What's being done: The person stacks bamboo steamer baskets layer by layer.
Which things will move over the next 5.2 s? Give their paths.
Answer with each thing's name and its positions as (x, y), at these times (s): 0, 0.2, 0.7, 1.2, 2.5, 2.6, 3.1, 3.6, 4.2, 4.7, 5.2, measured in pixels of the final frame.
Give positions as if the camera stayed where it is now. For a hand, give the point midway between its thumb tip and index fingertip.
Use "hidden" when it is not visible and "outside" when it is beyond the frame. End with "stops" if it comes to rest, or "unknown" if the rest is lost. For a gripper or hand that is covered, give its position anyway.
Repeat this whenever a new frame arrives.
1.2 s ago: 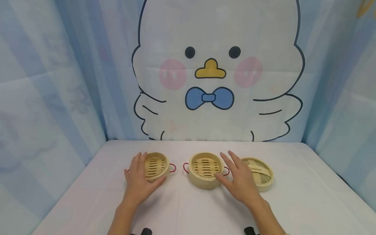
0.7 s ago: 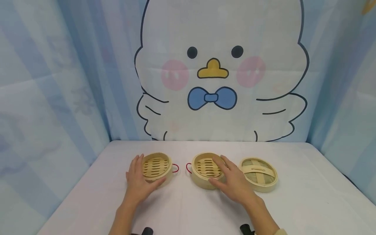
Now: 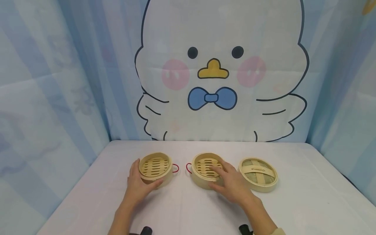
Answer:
bamboo steamer basket with red handles: (209, 170) (209, 170) (208, 169) (208, 170) (195, 159) (193, 158) (180, 152) (168, 152) (156, 155) (152, 159) (152, 160)
right hand: (210, 175) (211, 176) (212, 177) (213, 179) (199, 167) (197, 167) (185, 161) (172, 160) (159, 162) (154, 166) (154, 167)

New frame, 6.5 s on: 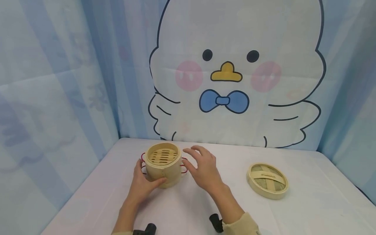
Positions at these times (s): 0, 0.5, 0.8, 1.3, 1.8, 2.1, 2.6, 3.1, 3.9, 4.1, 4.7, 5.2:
left hand: (154, 167) (153, 162) (154, 160) (157, 159) stops
right hand: (184, 155) (206, 156) (216, 156) (242, 161) (255, 161) (258, 165) (265, 169) (267, 173) (266, 175) (266, 175) (263, 173) (260, 170)

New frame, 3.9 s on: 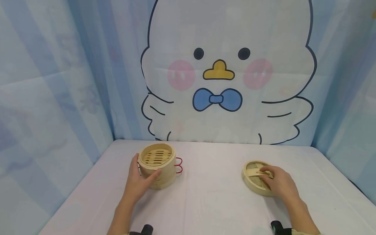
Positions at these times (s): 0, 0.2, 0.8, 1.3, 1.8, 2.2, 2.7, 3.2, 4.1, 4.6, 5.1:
woven bamboo steamer lid: (263, 178) (263, 178) (260, 176) (257, 172) (253, 166) (242, 159) (230, 154) (220, 152) (193, 146) (178, 147) (161, 148)
right hand: (261, 172) (261, 173) (258, 171) (255, 168) (251, 162) (242, 155) (231, 150) (221, 147) (195, 143) (180, 144) (164, 144)

